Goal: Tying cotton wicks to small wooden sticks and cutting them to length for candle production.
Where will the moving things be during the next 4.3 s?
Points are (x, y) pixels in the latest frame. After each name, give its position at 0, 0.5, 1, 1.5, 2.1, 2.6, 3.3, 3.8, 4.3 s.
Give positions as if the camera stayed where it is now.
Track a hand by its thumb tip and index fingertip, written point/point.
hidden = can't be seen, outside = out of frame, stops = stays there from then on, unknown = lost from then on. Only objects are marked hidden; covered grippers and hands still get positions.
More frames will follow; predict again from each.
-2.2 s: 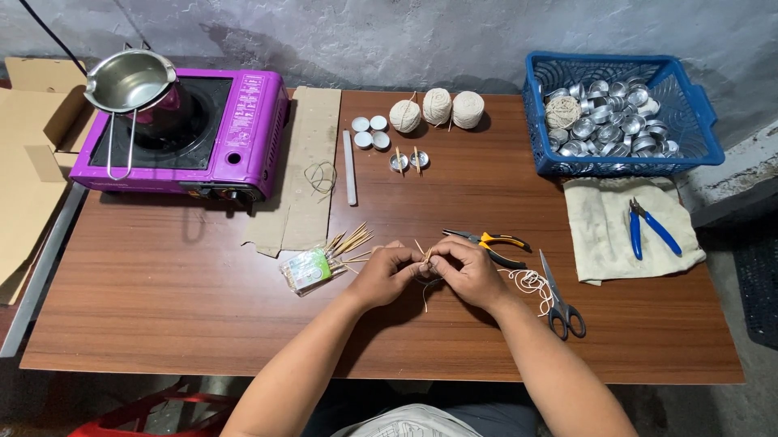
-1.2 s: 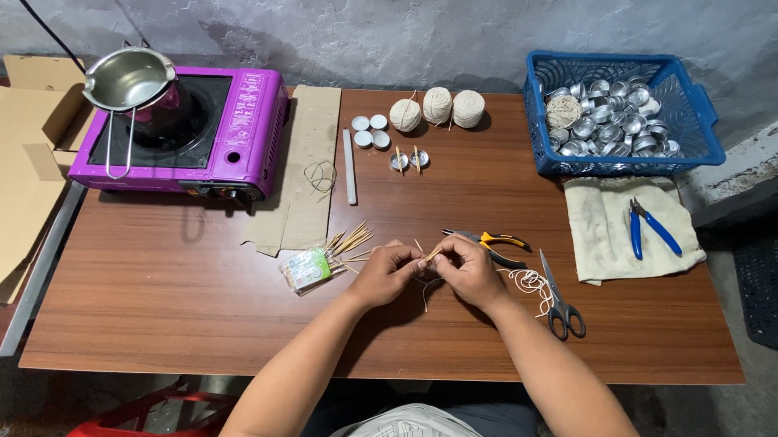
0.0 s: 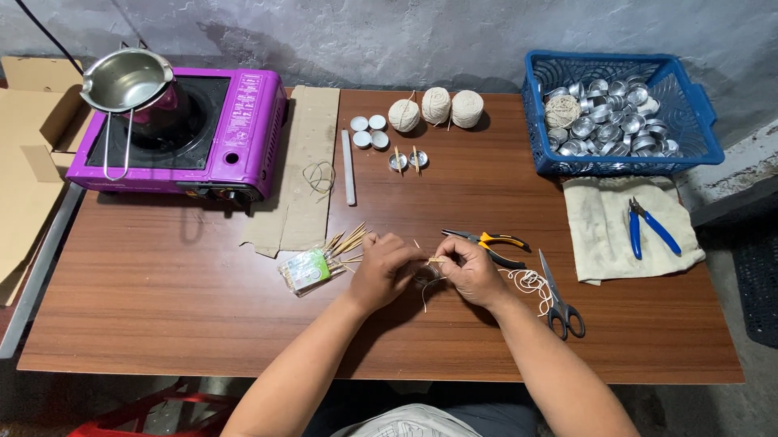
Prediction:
yellow and black needle-nose pliers: (481, 240) (481, 240) (481, 240) (481, 241) (464, 252) (461, 249) (458, 241) (454, 234) (451, 238)
pair of small wooden sticks: (433, 260) (433, 259) (428, 255) (413, 242) (412, 245) (412, 241) (408, 239) (405, 235) (404, 233)
left hand: (422, 265)/(423, 260) (421, 261)/(424, 261) (418, 261)/(422, 261) (411, 248)/(415, 248) (411, 250)/(414, 251) (410, 248)/(411, 248) (406, 245)/(409, 244) (404, 242)/(406, 243) (404, 239)/(405, 240)
right hand: (435, 260)/(435, 262) (434, 260)/(433, 262) (436, 254)/(433, 256) (487, 259)/(491, 224) (454, 270)/(456, 256) (466, 259)/(453, 241) (470, 250)/(457, 228) (461, 247)/(452, 222) (460, 249)/(450, 227)

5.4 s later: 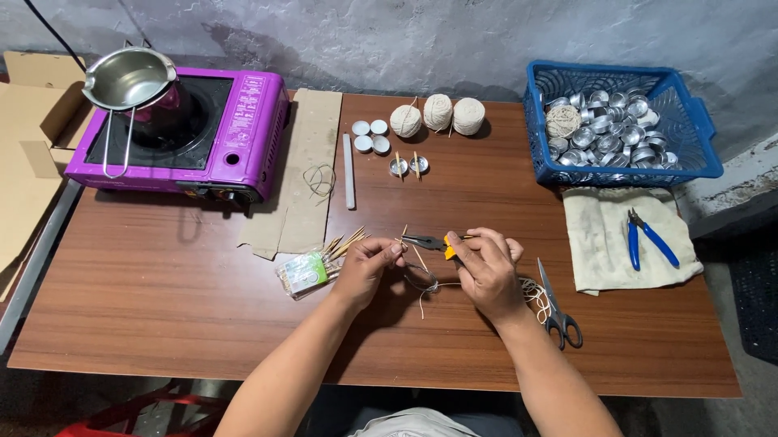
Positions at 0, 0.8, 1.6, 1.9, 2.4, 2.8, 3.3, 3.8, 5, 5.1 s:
yellow and black needle-nose pliers: (446, 246) (442, 254) (427, 262) (425, 263) (428, 271) (424, 273) (437, 269) (441, 265) (440, 256) (439, 256)
pair of small wooden sticks: (401, 239) (402, 240) (398, 241) (397, 242) (401, 253) (402, 257) (403, 251) (400, 249) (403, 242) (404, 241)
left hand: (404, 245)/(406, 248) (407, 245)/(409, 248) (406, 242)/(404, 242) (404, 243)/(402, 240) (408, 259)/(407, 255) (405, 263)/(403, 258) (384, 241)/(388, 248) (392, 241)/(389, 234) (396, 241)/(396, 241) (399, 241)/(411, 258)
right hand: (458, 255)/(447, 237) (433, 272)/(435, 242) (419, 275)/(415, 252) (419, 272)/(409, 254) (419, 285)/(412, 263) (418, 285)/(407, 267) (432, 279)/(419, 261) (433, 277)/(427, 256) (430, 267)/(432, 244) (430, 267)/(433, 244)

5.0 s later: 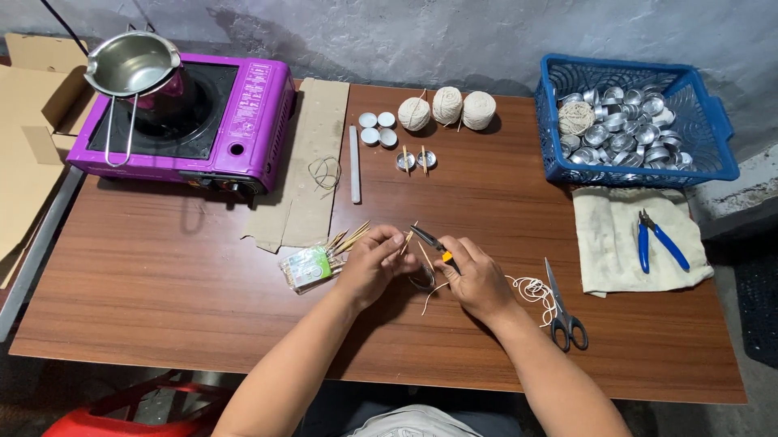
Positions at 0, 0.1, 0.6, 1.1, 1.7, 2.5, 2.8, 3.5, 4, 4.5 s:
left hand: (401, 237)/(401, 237) (405, 237)/(416, 254) (410, 249)/(422, 253) (420, 252)/(428, 250) (417, 248)/(419, 248) (406, 245)/(405, 231) (400, 242)/(403, 239) (392, 232)/(395, 222) (400, 237)/(400, 230) (410, 249)/(414, 238)
right hand: (435, 264)/(438, 241) (435, 264)/(439, 241) (434, 265)/(438, 241) (431, 266)/(435, 243) (433, 268)/(427, 251) (437, 265)/(423, 262) (438, 268)/(422, 264) (441, 271)/(433, 254) (438, 271)/(436, 250) (437, 266)/(439, 244)

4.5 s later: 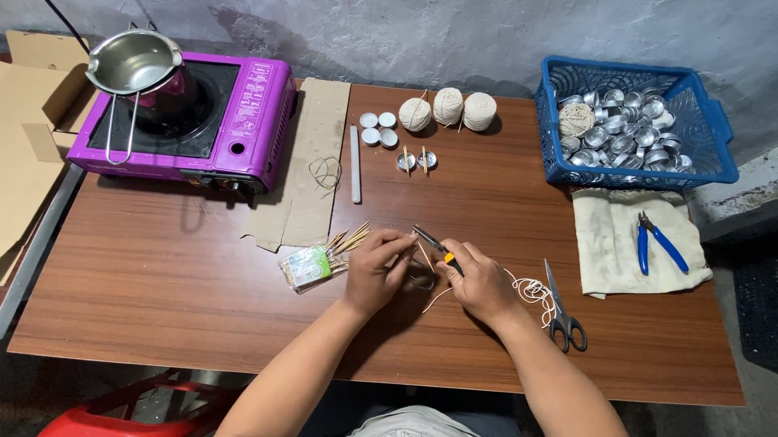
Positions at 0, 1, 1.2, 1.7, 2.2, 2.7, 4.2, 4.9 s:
left hand: (411, 248)/(415, 238) (413, 247)/(416, 251) (418, 249)/(419, 252) (422, 258)/(415, 259) (410, 254)/(405, 254) (392, 243)/(396, 245) (400, 235)/(401, 232) (422, 257)/(414, 240)
right hand: (438, 266)/(439, 244) (436, 266)/(439, 243) (433, 266)/(432, 246) (423, 272)/(412, 257) (438, 273)/(423, 266) (444, 273)/(427, 274) (444, 272)/(436, 253) (445, 265)/(441, 246)

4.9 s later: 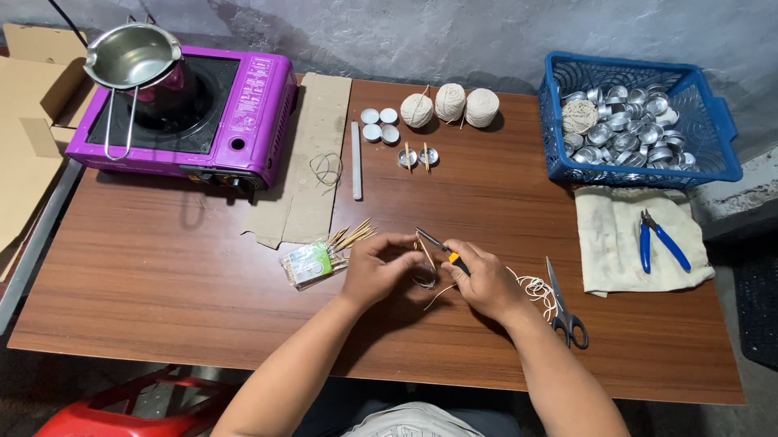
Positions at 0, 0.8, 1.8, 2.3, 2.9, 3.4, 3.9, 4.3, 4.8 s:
yellow and black needle-nose pliers: (452, 255) (449, 255) (440, 254) (466, 239) stops
pair of small wooden sticks: (417, 239) (414, 238) (412, 235) (413, 241) (426, 247) (437, 259) stops
left hand: (423, 255)/(416, 238) (416, 250)/(401, 244) (425, 251)/(419, 244) (424, 256)/(424, 247) (430, 264)/(433, 260) (425, 272)/(434, 267) (424, 273)/(433, 269) (420, 271)/(429, 263) (432, 271)/(435, 267)
right hand: (446, 263)/(443, 244) (440, 265)/(441, 245) (435, 267)/(429, 239) (460, 254)/(464, 225) (459, 251)/(467, 218) (443, 263)/(441, 246) (444, 261)/(443, 262) (444, 260)/(444, 257) (451, 254)/(449, 253)

